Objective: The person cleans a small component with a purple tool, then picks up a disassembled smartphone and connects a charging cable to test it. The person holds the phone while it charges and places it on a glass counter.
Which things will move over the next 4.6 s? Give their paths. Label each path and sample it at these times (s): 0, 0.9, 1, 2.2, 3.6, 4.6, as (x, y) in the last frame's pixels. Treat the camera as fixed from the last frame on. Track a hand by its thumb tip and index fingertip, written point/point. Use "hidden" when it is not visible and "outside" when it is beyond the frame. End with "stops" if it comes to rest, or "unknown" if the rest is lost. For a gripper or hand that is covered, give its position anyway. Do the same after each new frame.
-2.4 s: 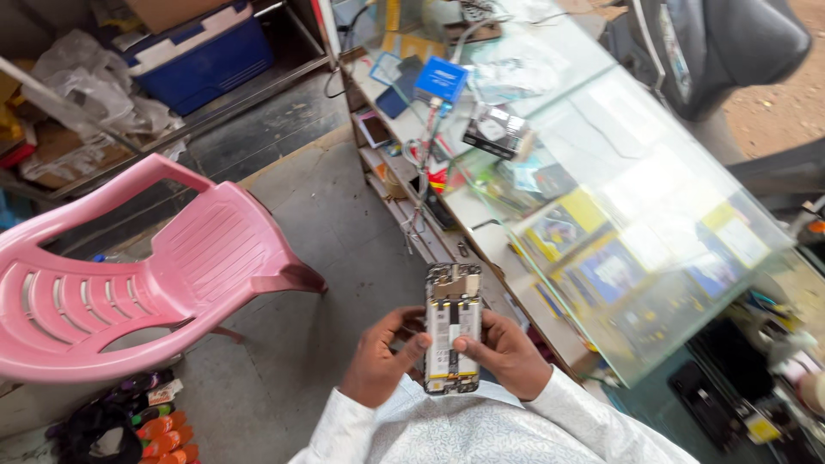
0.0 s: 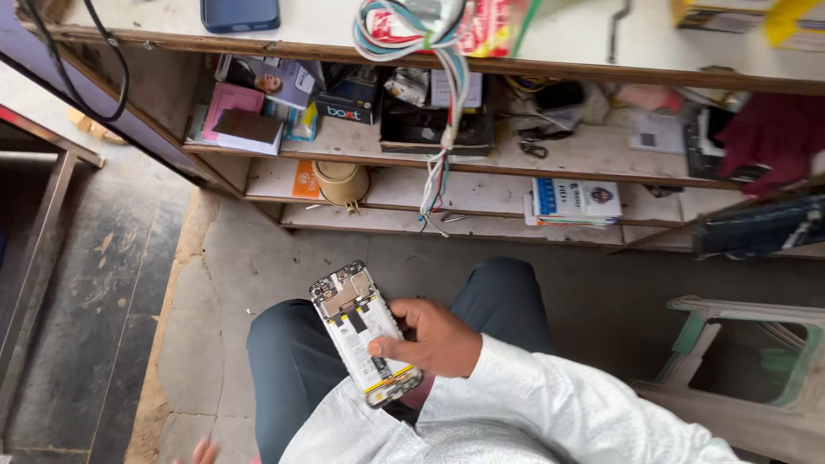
disassembled smartphone: (365, 334) (348, 313) (345, 312) (370, 341) (382, 412) (379, 374)
white charging cable: (431, 200) (419, 219) (425, 218) (442, 231) (393, 300) (425, 268)
left hand: (284, 457)/(254, 416) (334, 302)/(345, 290) (332, 302)/(341, 288) (367, 312)/(386, 309) (335, 360)/(384, 365) (386, 333)/(398, 354)
right hand: (370, 351)/(363, 338) (426, 266)/(429, 249) (419, 269)/(425, 245) (460, 271)/(455, 271) (420, 385)/(428, 384) (444, 312)/(433, 306)

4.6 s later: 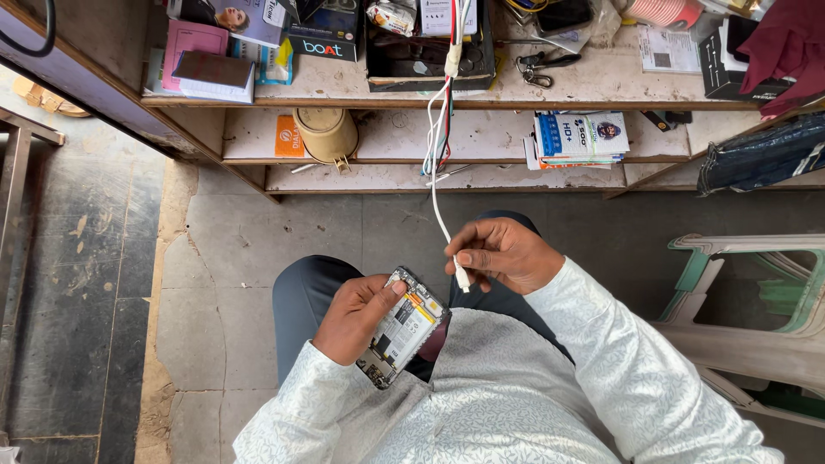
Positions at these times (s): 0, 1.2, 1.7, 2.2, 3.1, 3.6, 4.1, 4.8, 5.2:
white charging cable: (437, 213) (472, 200) (479, 200) (484, 200) (482, 202) (469, 203) (471, 203) (462, 199) (459, 191)
left hand: (403, 284)/(417, 306) (410, 289)/(404, 310) (410, 287)/(401, 308) (411, 289)/(402, 307) (414, 292)/(399, 309) (414, 293)/(397, 311) (412, 291)/(397, 308) (400, 284)/(388, 307) (398, 279)/(390, 303)
right hand: (464, 256)/(451, 251) (456, 254)/(457, 201) (440, 262)/(446, 247) (439, 264)/(450, 254) (441, 275)/(450, 273) (438, 282)/(455, 280) (437, 278)/(446, 275) (451, 256)/(442, 241) (455, 255)/(446, 246)

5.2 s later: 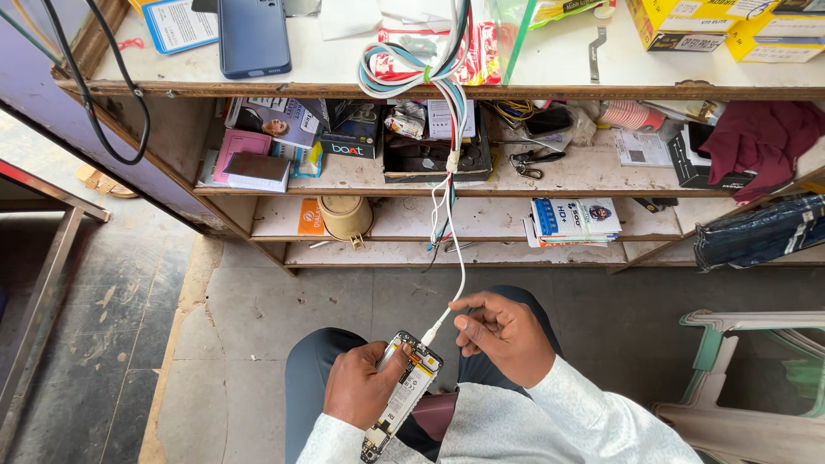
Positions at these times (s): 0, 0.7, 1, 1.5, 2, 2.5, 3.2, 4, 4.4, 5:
disassembled smartphone: (400, 396) (395, 387) (398, 388) (400, 386) (405, 377) (394, 360) (382, 357) (410, 338) (397, 359) (387, 370)
left hand: (407, 346)/(399, 371) (394, 333)/(406, 353) (397, 334)/(408, 353) (395, 334)/(407, 355) (398, 329)/(410, 350) (392, 310)/(404, 322) (386, 324)/(381, 337) (408, 320)/(404, 323) (401, 326)/(404, 329) (387, 327)/(388, 342)
right hand: (460, 323)/(451, 314) (422, 384)/(432, 384) (401, 392)/(414, 397) (403, 387)/(407, 387) (410, 379)/(415, 380) (399, 368)/(409, 366) (412, 363)/(412, 358) (447, 331)/(449, 329) (429, 366)/(431, 365) (413, 366)/(413, 368)

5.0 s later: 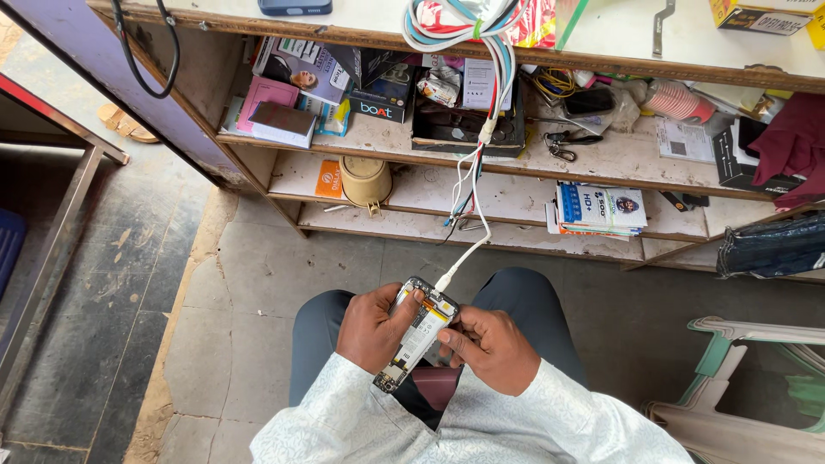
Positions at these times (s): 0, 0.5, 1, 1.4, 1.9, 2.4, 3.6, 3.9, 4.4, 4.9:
disassembled smartphone: (414, 335) (414, 337) (416, 337) (416, 339) (415, 337) (395, 355) (407, 354) (414, 365) (412, 370) (406, 386)
white charging cable: (486, 232) (486, 232) (486, 232) (486, 232) (486, 232) (486, 232) (486, 232) (496, 259) (491, 260) (482, 260)
left hand: (420, 292)/(417, 307) (417, 294)/(420, 308) (420, 293)/(421, 309) (421, 295)/(421, 312) (419, 293)/(422, 310) (393, 292)/(401, 332) (418, 299)/(429, 319) (429, 322)/(419, 331) (436, 338)/(418, 333) (440, 355)/(422, 359)
right hand: (440, 333)/(439, 336) (442, 334)/(438, 337) (442, 333)/(440, 336) (443, 334)/(439, 337) (444, 332)/(441, 333) (447, 332)/(441, 331) (454, 321)/(447, 319) (462, 321)/(451, 316) (461, 353)/(453, 333) (459, 365)/(460, 353)

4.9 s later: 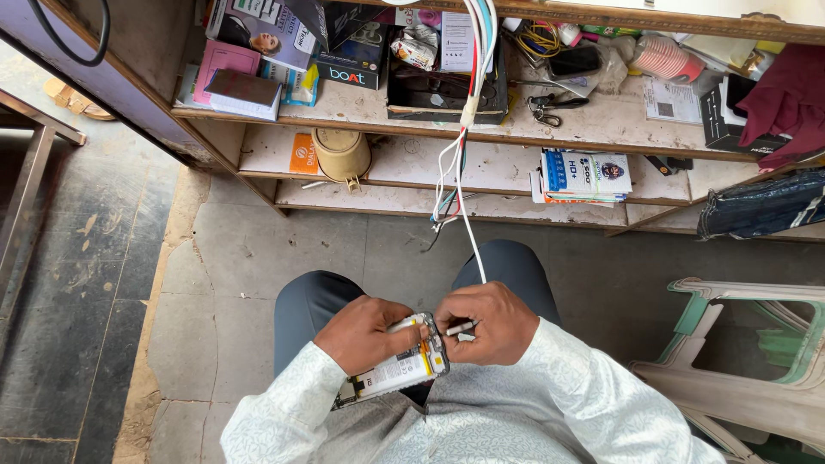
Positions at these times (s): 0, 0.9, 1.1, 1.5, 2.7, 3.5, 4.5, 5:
disassembled smartphone: (391, 363) (379, 353) (380, 354) (382, 357) (380, 342) (387, 342) (391, 345) (395, 357)
white charging cable: (470, 235) (454, 181) stops
black charging cable: (438, 229) (446, 215) (443, 203) (437, 225) (489, 239) (500, 242) (493, 245) (484, 257)
left hand: (426, 332)/(407, 335) (410, 321)/(392, 330) (412, 323)/(395, 328) (410, 325)/(396, 326) (403, 302)/(397, 306) (410, 299)/(405, 305) (416, 304)/(407, 310) (426, 320)/(412, 320)
right hand: (445, 342)/(446, 330) (450, 218)/(468, 206) (442, 202)/(452, 200) (437, 213)/(443, 221) (504, 274)/(492, 273) (467, 299)/(459, 287) (453, 310)/(445, 301) (456, 328)/(448, 321)

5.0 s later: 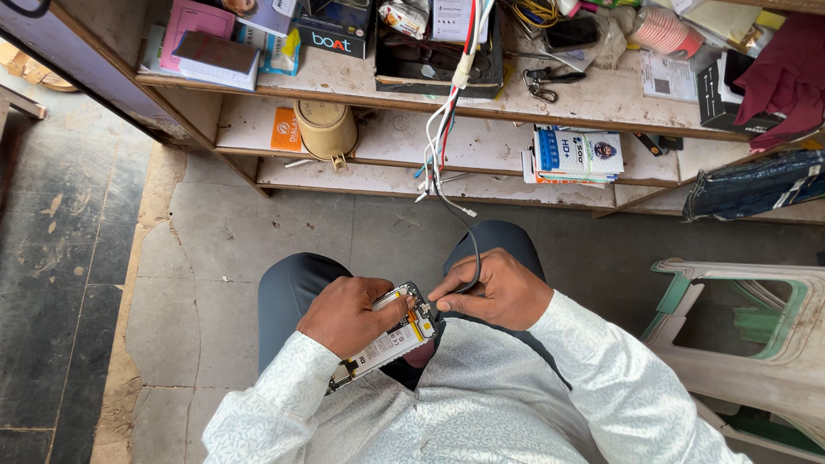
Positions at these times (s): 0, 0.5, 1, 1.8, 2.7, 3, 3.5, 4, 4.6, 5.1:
disassembled smartphone: (379, 338) (383, 341) (382, 338) (393, 320) (391, 321) (394, 314) (405, 291) (400, 312) (368, 298) (368, 294)
black charging cable: (469, 232) (471, 233) (478, 226) (477, 203) stops
left hand: (410, 300)/(396, 300) (410, 300)/(401, 305) (411, 293)/(393, 312) (409, 267)/(400, 290) (403, 266)/(397, 286) (402, 263)/(397, 269) (425, 316)/(407, 248) (419, 302)/(396, 257) (352, 257)/(390, 242) (352, 253)/(386, 239)
right hand: (441, 307)/(433, 300) (439, 311)/(432, 302) (445, 296)/(437, 288) (442, 305)/(426, 283) (440, 297)/(420, 279) (440, 289)/(422, 271) (447, 276)/(432, 261) (456, 268)/(436, 258) (457, 261)/(442, 256) (455, 260)/(439, 256)

